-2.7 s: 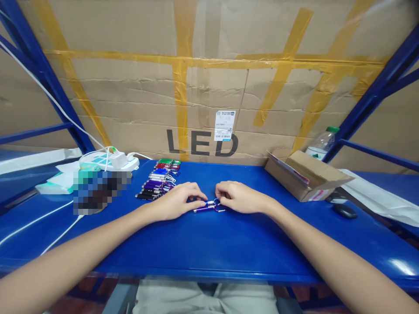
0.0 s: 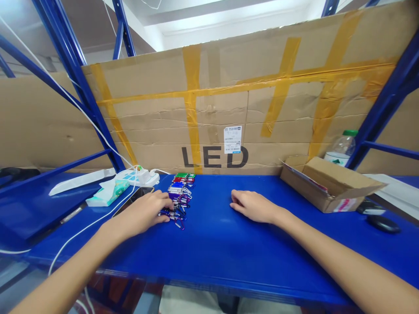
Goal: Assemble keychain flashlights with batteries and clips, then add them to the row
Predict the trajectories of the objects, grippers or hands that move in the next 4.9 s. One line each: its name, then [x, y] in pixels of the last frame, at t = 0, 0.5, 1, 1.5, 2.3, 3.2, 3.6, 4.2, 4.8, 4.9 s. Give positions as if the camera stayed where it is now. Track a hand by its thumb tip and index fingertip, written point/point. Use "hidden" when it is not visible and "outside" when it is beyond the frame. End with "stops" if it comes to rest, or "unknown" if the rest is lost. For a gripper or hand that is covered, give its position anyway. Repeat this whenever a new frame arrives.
bunch of blue-purple keychain flashlights with clips: [170, 215] [171, 216] [171, 216] [171, 216] [171, 216] [171, 216] [171, 216] [174, 218] [219, 223] [223, 212]
left hand: [169, 216]/[171, 211] [183, 177]/[185, 180] [184, 191]/[186, 186] [185, 184]/[187, 179] [186, 187]/[189, 184] [185, 188]/[187, 186] [175, 209]/[176, 208] [164, 222]/[170, 216] [222, 228]/[222, 222] [226, 216]/[226, 212]
right hand: [232, 205]/[238, 206] [233, 203]/[238, 206] [232, 204]/[238, 205] [233, 204]/[238, 206] [232, 204]/[239, 205] [232, 204]/[239, 205] [232, 204]/[238, 205] [232, 204]/[238, 206] [235, 201]/[240, 203] [239, 196]/[243, 200]

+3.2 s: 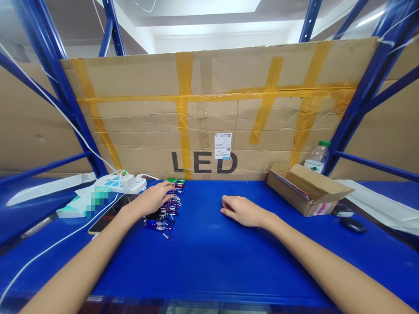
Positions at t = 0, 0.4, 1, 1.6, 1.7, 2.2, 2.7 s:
bunch of blue-purple keychain flashlights with clips: [158, 225] [158, 225] [161, 228] [208, 231] [212, 219] [215, 210] [214, 212]
left hand: [174, 195]/[176, 192] [163, 218]/[164, 217] [150, 234]/[157, 226] [212, 236]/[212, 231] [216, 223]/[216, 219] [215, 213]/[217, 206] [212, 213]/[216, 211]
right hand: [222, 210]/[228, 212] [222, 211]/[228, 212] [222, 210]/[228, 212] [225, 208]/[230, 209] [228, 203]/[233, 206] [219, 219]/[227, 209] [227, 217]/[228, 214]

